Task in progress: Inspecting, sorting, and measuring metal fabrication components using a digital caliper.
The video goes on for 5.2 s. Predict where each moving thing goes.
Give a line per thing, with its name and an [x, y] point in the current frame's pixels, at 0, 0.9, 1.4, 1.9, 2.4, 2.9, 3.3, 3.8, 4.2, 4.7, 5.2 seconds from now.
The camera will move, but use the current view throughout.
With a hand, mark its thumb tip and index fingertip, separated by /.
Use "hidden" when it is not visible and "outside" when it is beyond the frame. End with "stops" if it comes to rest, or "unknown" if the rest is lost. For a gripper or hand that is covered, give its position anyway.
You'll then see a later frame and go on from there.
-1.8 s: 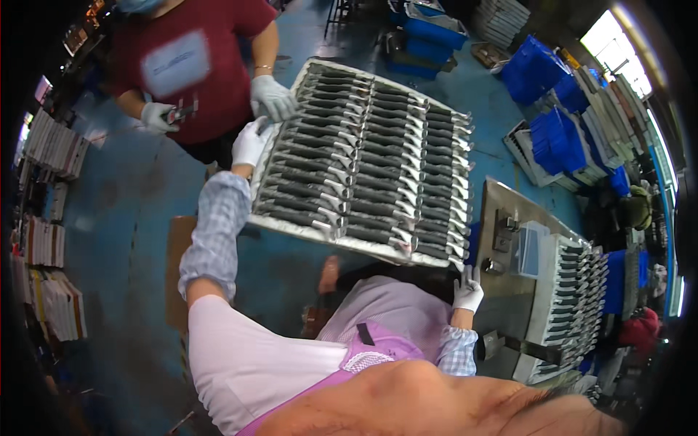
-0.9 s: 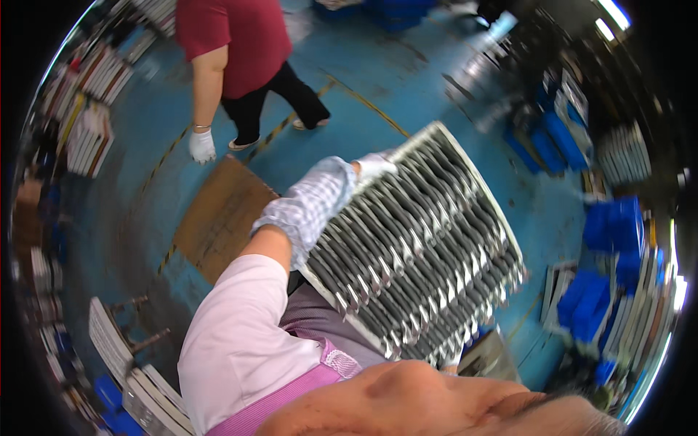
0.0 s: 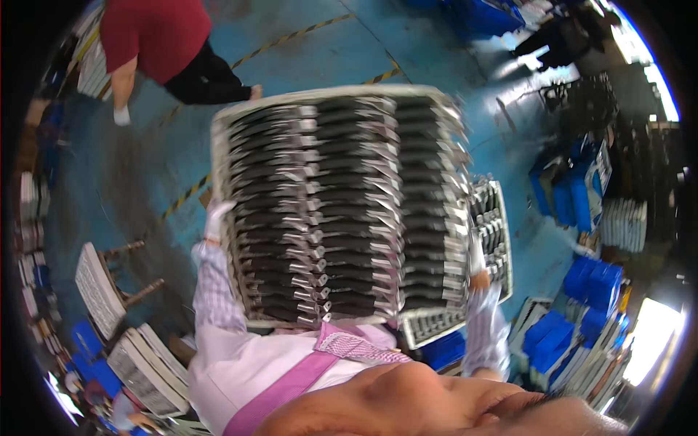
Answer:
white foam tray of pan handles: [344, 207] [255, 194] [247, 202] [357, 337] stops
black and steel pan handle: hidden hidden hidden hidden hidden hidden hidden [389, 388] [328, 433] [381, 435] outside
left hand: [228, 205]/[233, 200] [182, 244]/[186, 246] [191, 232]/[191, 231] [391, 323]/[404, 318] [402, 289]/[410, 279] [424, 291]/[433, 288] [423, 276]/[432, 271] [403, 366]/[411, 377] [377, 435]/[383, 434] [393, 426]/[388, 424] [408, 419]/[407, 416]
right hand: [479, 245]/[461, 238] [320, 168]/[314, 175] [339, 144]/[339, 137] [381, 360]/[379, 352] [350, 430]/[350, 432] [358, 427]/[361, 427] [364, 430]/[362, 428] [379, 408]/[399, 406] [326, 433]/[326, 432] [390, 435]/[389, 434] [397, 431]/[396, 432]

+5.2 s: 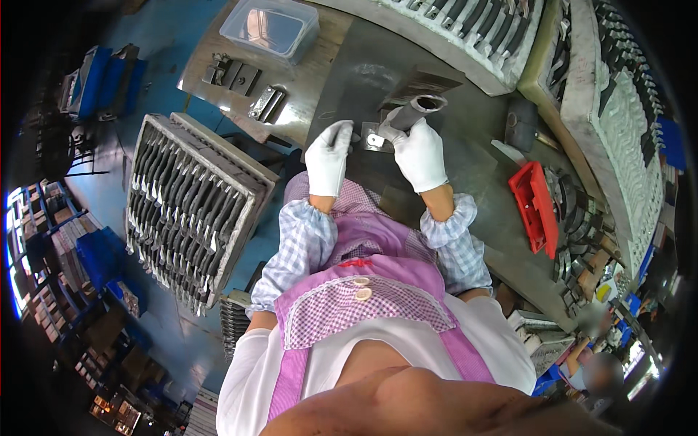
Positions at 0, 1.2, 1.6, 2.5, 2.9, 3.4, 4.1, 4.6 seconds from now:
black and steel pan handle: [406, 116] [382, 135] [225, 180] [243, 211] stops
black and steel pan handle: hidden hidden hidden hidden hidden [427, 190] [495, 173] [433, 244]
black and steel pan handle: hidden hidden hidden hidden hidden [407, 211] [462, 173] [462, 173]
black and steel pan handle: hidden hidden hidden hidden hidden [414, 204] [477, 155] [477, 155]
black and steel pan handle: hidden hidden hidden hidden hidden [421, 197] [487, 142] [487, 142]
left hand: [345, 128]/[348, 125] [362, 152]/[358, 144] [230, 188]/[219, 176] [198, 218]/[197, 224] [169, 226]/[173, 225] [390, 164]/[402, 150] [418, 177]/[419, 163] [426, 212]/[427, 203]
right hand: [385, 130]/[393, 123] [370, 145]/[363, 130] [261, 176]/[256, 157] [276, 201]/[272, 186] [301, 213]/[294, 202] [420, 210]/[407, 166] [478, 182]/[489, 168] [424, 257]/[423, 249]

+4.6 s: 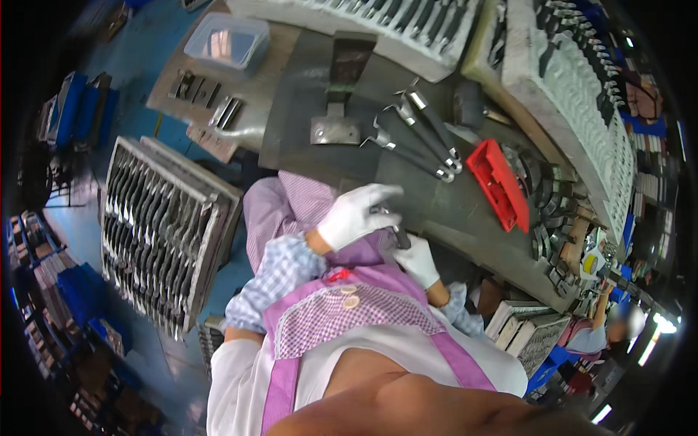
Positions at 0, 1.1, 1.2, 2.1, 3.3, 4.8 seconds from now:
black and steel pan handle: [397, 231] [335, 90] [341, 87] [343, 98] [167, 214] hidden
black and steel pan handle: [414, 160] [414, 160] [414, 160] [414, 160] [414, 160] [351, 141]
left hand: [383, 196]/[383, 189] [319, 136]/[310, 138] [320, 134]/[311, 137] [325, 138]/[309, 144] [196, 202]/[190, 192] [321, 153]/[338, 154]
right hand: [391, 248]/[389, 242] [337, 131]/[339, 121] [340, 126]/[342, 118] [357, 144]/[357, 136] [319, 189]/[303, 185] [342, 149]/[345, 140]

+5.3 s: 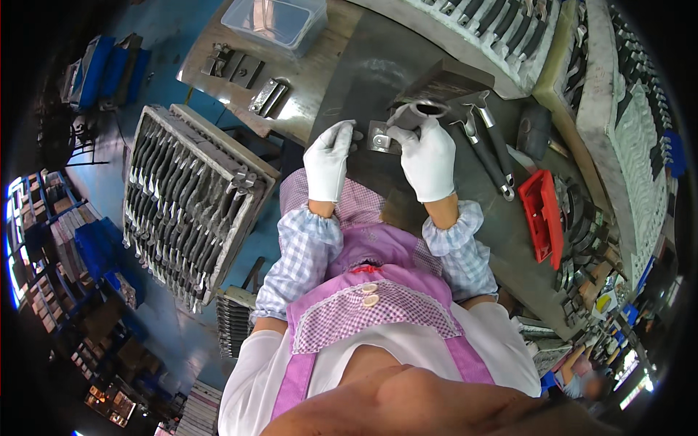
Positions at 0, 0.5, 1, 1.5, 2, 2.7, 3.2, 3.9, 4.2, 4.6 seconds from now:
black and steel pan handle: [408, 117] [400, 122] [338, 192] [227, 185] hidden hidden hidden hidden hidden [201, 214]
black and steel pan handle: [487, 162] [487, 162] [487, 162] [487, 162] [483, 149] [494, 237] [419, 159] [405, 117] [409, 113] [301, 191]
left hand: [348, 127]/[352, 124] [379, 141]/[362, 145] [345, 167]/[353, 151] [232, 183]/[225, 171] [285, 171]/[285, 157] [421, 183]/[421, 194] [377, 161]/[390, 156] [381, 140]/[364, 143] [385, 139]/[366, 140] [324, 203]/[326, 172]
right hand: [395, 130]/[401, 123] [414, 151]/[416, 143] [362, 158]/[341, 147] [385, 185]/[375, 179] [478, 168]/[495, 152] [468, 237]/[473, 228] [404, 164]/[410, 151] [419, 149]/[422, 142] [414, 142]/[418, 127] [326, 183]/[300, 183]

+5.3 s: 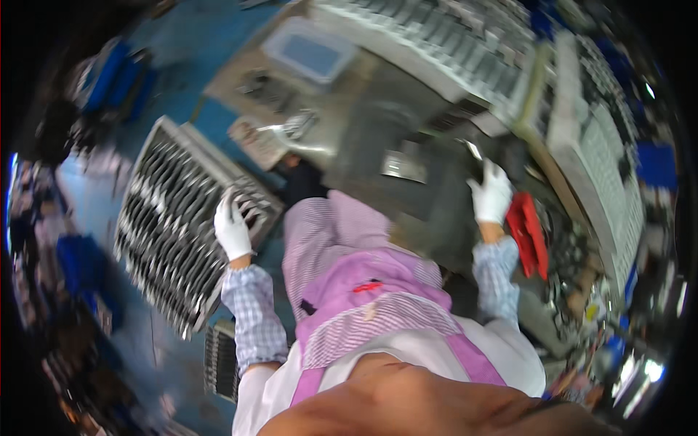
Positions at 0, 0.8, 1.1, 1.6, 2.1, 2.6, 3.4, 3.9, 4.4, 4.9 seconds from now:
black and steel pan handle: [234, 207] hidden hidden hidden hidden [219, 213] stops
black and steel pan handle: [483, 171] [459, 255] [439, 168] [415, 150] [397, 157] [346, 196] [211, 207] stops
left hand: [237, 203]/[234, 193] [448, 226]/[451, 214] [384, 189]/[391, 185] [386, 166]/[378, 164] [390, 171]/[372, 177] [348, 200]/[350, 183] [185, 219]/[179, 208] [160, 216]/[155, 228] [160, 208]/[159, 217] [129, 192]/[127, 191]
right hand: [476, 183]/[492, 163] [450, 259]/[447, 250] [416, 179]/[423, 167] [409, 163]/[418, 154] [414, 179]/[417, 172] [360, 192]/[343, 189] [444, 188]/[438, 178] [444, 187]/[437, 176] [441, 186]/[436, 175] [435, 180]/[428, 172]

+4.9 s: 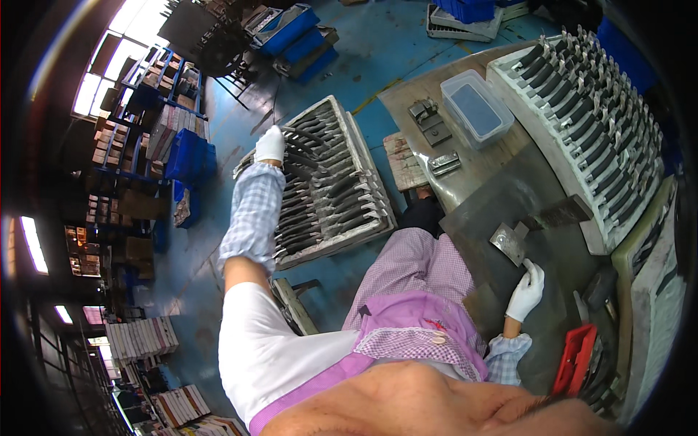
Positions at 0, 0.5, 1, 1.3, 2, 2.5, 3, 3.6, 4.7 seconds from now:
black and steel pan handle: [297, 133] [515, 301] [572, 276] [581, 291] [498, 344] [516, 311] [531, 234] [527, 234] [352, 177]
black and steel pan handle: hidden [469, 314] [521, 313] [521, 313] [521, 313] [521, 313] hidden hidden [520, 309]
black and steel pan handle: hidden [485, 309] [543, 304] stops
black and steel pan handle: hidden [506, 312] [559, 290] stops
black and steel pan handle: hidden [511, 307] [565, 280] [575, 286] stops
left hand: [277, 136]/[276, 134] [484, 265]/[511, 252] [543, 272]/[548, 242] [517, 288]/[529, 275] [491, 302]/[498, 299] [491, 268]/[496, 271] [490, 233]/[487, 228] [500, 243]/[484, 237] [358, 171]/[360, 164]
right hand: [528, 270]/[526, 261] [518, 315]/[513, 261] [559, 276]/[572, 265] [570, 291]/[585, 285] [489, 355]/[501, 346] [514, 312]/[517, 295] [514, 243]/[524, 235] [519, 259]/[525, 253] [518, 324]/[531, 308]

